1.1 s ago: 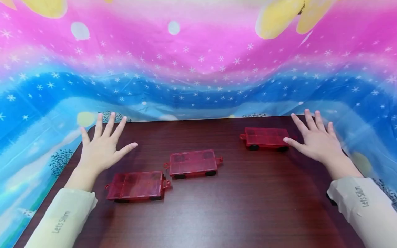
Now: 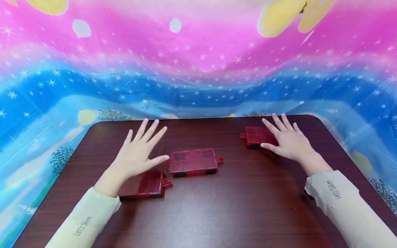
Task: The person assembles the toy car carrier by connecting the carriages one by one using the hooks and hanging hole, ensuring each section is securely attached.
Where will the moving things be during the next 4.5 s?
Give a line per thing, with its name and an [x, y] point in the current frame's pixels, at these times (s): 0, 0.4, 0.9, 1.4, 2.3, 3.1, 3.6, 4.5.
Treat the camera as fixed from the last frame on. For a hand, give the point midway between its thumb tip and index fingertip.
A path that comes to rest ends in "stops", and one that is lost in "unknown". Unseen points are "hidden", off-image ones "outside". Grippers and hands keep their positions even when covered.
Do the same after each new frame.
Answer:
translucent red toy carriage: [267, 136] [267, 136] [267, 136] [267, 136] [268, 140] [266, 147] [260, 152] [251, 157]
right hand: [265, 132] [258, 136] unknown

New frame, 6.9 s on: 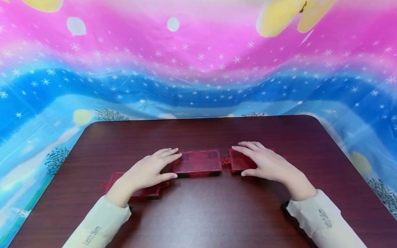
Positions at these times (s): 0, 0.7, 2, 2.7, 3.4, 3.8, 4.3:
translucent red toy carriage: [135, 186] [135, 186] [136, 187] [136, 175] [140, 168] stops
left hand: [181, 166] [156, 175] [160, 186] [158, 174] [162, 168] stops
right hand: [239, 162] [210, 159] [199, 167] stops

